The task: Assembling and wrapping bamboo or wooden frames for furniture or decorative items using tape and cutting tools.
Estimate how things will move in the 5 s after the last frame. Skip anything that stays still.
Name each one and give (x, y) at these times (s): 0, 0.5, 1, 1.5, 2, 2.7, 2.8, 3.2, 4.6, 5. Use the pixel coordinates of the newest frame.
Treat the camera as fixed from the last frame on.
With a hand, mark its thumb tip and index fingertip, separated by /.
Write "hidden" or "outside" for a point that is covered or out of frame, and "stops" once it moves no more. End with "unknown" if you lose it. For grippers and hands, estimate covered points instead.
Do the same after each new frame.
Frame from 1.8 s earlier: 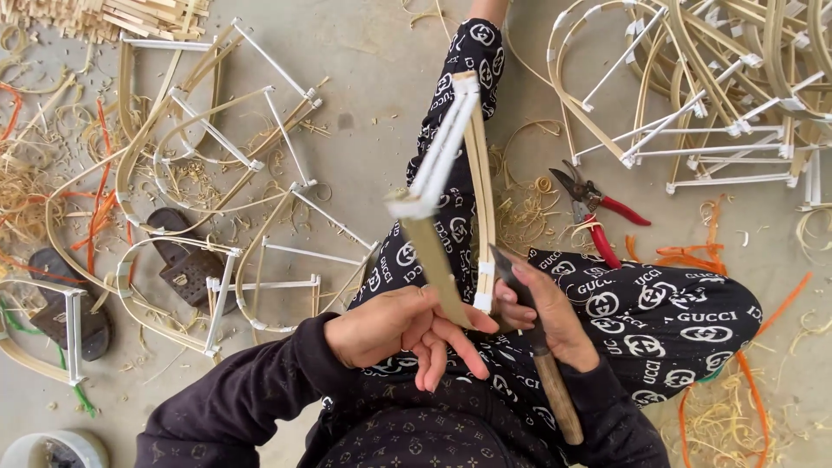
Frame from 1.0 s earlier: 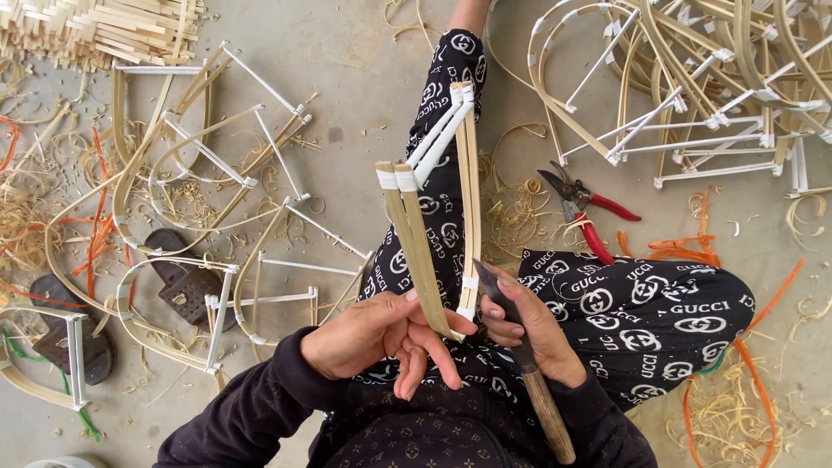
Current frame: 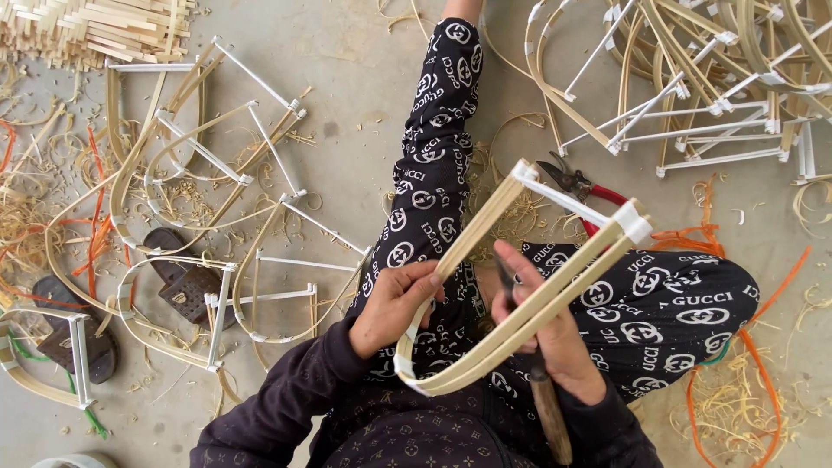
U-shaped bamboo frame with white crossbar: (514, 279) (499, 301) (503, 271) (584, 350) (551, 307) (514, 327) (504, 319) (503, 340) (530, 374) (521, 378)
knife with wooden handle: (536, 364) (547, 355) (554, 347) (549, 334) (526, 392) (505, 410) (503, 413) (491, 397) (475, 388) (474, 383)
left hand: (436, 278)/(452, 270) (429, 288)/(450, 282) (413, 310)/(411, 277) (465, 418)/(456, 375) (451, 374)/(440, 335) (441, 326)/(461, 321) (440, 324)/(463, 320) (439, 324)/(462, 321) (441, 342)/(460, 346) (435, 360)/(455, 362)
right hand: (515, 292)/(496, 253) (537, 279)/(511, 250) (547, 265)/(521, 241) (545, 253)/(517, 229) (492, 323)/(471, 320) (463, 342)/(452, 306) (460, 349)/(451, 312) (454, 351)/(451, 308) (457, 368)/(452, 329) (460, 374)/(457, 342)

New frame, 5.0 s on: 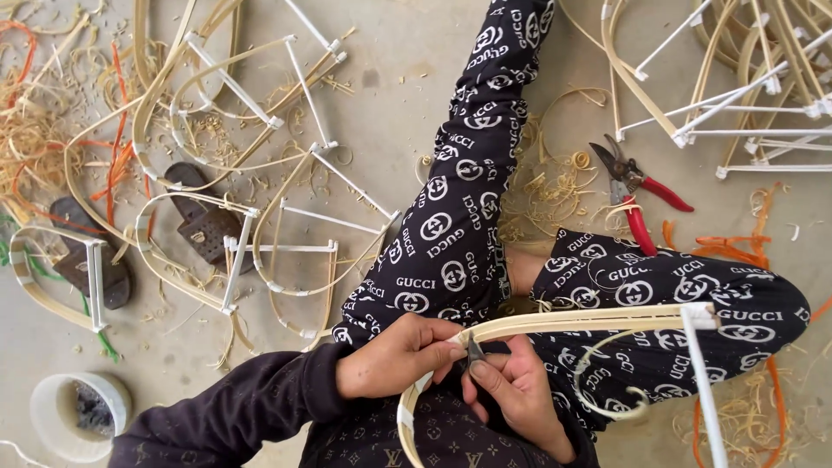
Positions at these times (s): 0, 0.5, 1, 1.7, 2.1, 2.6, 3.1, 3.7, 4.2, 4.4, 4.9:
U-shaped bamboo frame with white crossbar: (546, 383) (478, 398) (469, 400) (449, 404) (429, 411) (429, 410) (397, 414) (459, 359) (426, 253) (413, 205) (545, 123)
knife with wooden handle: (491, 377) (483, 388) (491, 389) (481, 386) (503, 389) (489, 396) (496, 404) (538, 363) (602, 265) (636, 214) (575, 296)
left hand: (458, 349)/(477, 354) (392, 386)/(410, 389) (426, 362)/(445, 365) (417, 365)/(433, 377) (390, 370)/(398, 389) (396, 374)/(411, 389) (363, 390)/(379, 404) (406, 329)/(422, 344) (438, 312)/(458, 330) (455, 281)/(477, 300) (423, 198)/(418, 149)
right hand: (479, 366)/(478, 332) (468, 371)/(465, 342) (479, 373)/(478, 340) (473, 376)/(476, 349) (505, 361)/(508, 330) (479, 373)/(473, 384) (487, 375)/(484, 351) (507, 341)/(531, 316) (549, 279)/(546, 244) (601, 193)/(621, 156) (581, 209)/(552, 215)

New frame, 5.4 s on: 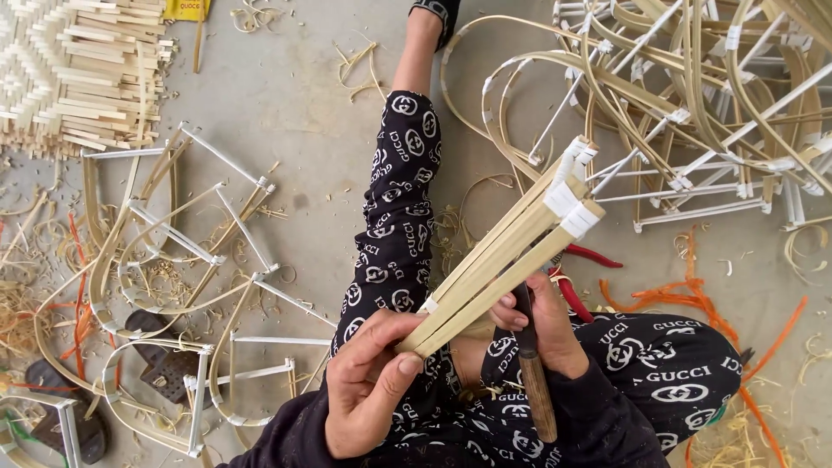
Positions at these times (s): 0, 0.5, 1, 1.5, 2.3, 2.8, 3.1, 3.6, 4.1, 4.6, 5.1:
U-shaped bamboo frame with white crossbar: (501, 254) (511, 262) (372, 193) (440, 234) (442, 336) (483, 289) (491, 314) (439, 336) (438, 330) (417, 329) (417, 327)
knife with wooden handle: (529, 348) (535, 353) (497, 375) (498, 352) (502, 351) (498, 396) (500, 394) (526, 377) (519, 373) (522, 373) (529, 353)
left hand: (415, 357)/(427, 321) (422, 353)/(430, 330) (390, 293)/(392, 263) (455, 317)/(462, 283) (358, 309)/(381, 293) (407, 274)/(432, 263) (414, 281)/(435, 275) (376, 303)/(398, 299) (375, 302)/(397, 298) (371, 300)/(393, 298) (367, 304)/(390, 304)
right hand: (527, 266)/(510, 299) (541, 261)/(518, 297) (464, 299)/(460, 260) (475, 292)/(455, 266) (498, 283)/(469, 279) (443, 324)/(431, 292) (440, 324)/(425, 299) (474, 293)/(460, 272) (464, 293)/(450, 276) (470, 288)/(456, 262) (482, 275)/(466, 258)

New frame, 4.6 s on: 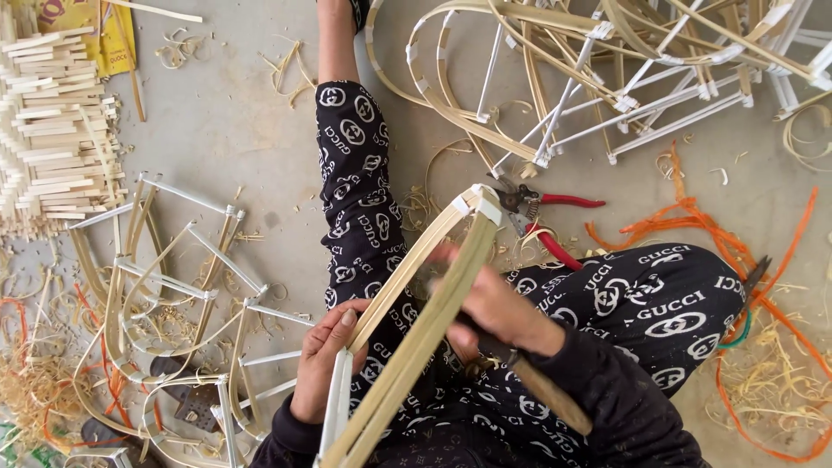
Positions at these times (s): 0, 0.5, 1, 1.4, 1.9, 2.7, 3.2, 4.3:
U-shaped bamboo frame with white crossbar: (403, 331) (404, 329) (396, 341) (354, 241) (339, 234) (418, 340) (498, 328) (483, 296)
knife with wooden handle: (511, 358) (517, 335) (521, 337) (494, 361) (476, 374) (485, 364) (531, 321) (487, 397)
left hand: (349, 314)/(374, 306) (347, 318)/(373, 312) (342, 333)/(367, 328) (367, 307)/(381, 289) (385, 250)/(375, 247) (402, 259)/(397, 261) (379, 304)/(409, 297) (392, 311)/(412, 302)
right hand: (440, 282)/(424, 257) (452, 265)/(435, 250) (461, 259)/(452, 264) (428, 305)/(421, 260) (428, 318)/(437, 255) (443, 280)/(430, 260) (502, 241)/(497, 225) (416, 334)/(407, 297)

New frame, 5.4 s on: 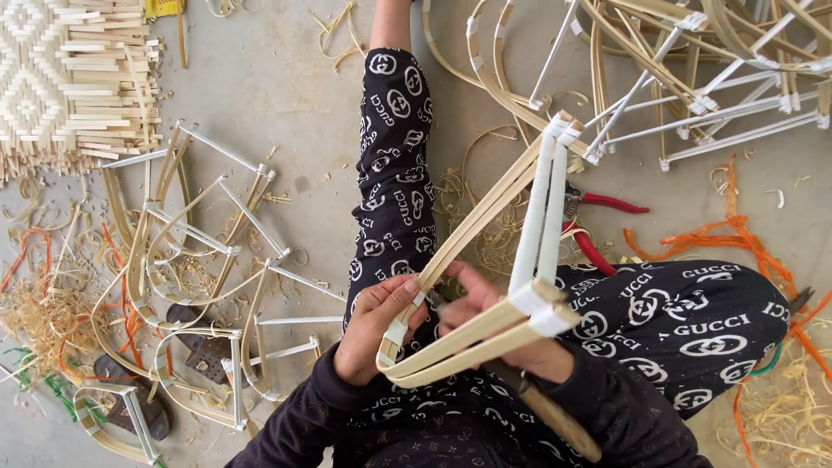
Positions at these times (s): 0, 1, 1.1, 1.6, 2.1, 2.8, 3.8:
U-shaped bamboo frame with white crossbar: (487, 273) (476, 281) (476, 277) (450, 298) (471, 379) (434, 331) (406, 248)
knife with wooden handle: (517, 383) (547, 335) (525, 366) (550, 339) (553, 332) (532, 351) (514, 343)
left hand: (412, 283)/(434, 282) (395, 305)/(414, 302) (396, 303)/(414, 301) (393, 320)/(413, 309) (400, 332)/(424, 323) (394, 312)/(419, 305) (348, 270)/(362, 255)
right hand: (450, 303)/(432, 271) (495, 254)/(493, 230) (463, 282)/(457, 258) (498, 252)/(488, 233) (490, 254)/(483, 223) (474, 267)/(469, 250) (478, 247)/(474, 219)

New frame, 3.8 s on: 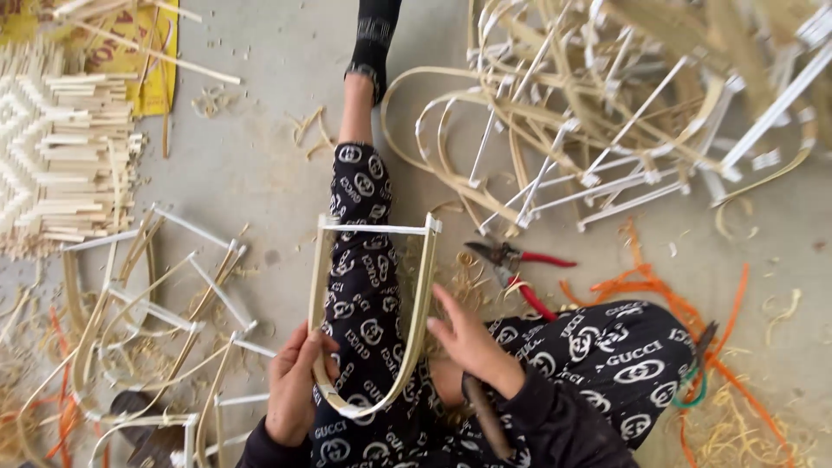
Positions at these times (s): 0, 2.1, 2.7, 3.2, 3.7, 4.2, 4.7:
knife with wooden handle: (478, 396) (468, 341) (449, 363) stops
U-shaped bamboo frame with white crossbar: (169, 312) (169, 312) (169, 312) (169, 312) (168, 327) (300, 279) (409, 295)
right hand: (439, 307)/(434, 283) (468, 269)/(463, 252) (468, 284)/(464, 266) (470, 294)/(466, 278) (470, 293)/(465, 278) (376, 342)/(369, 294) (413, 301)/(401, 283)

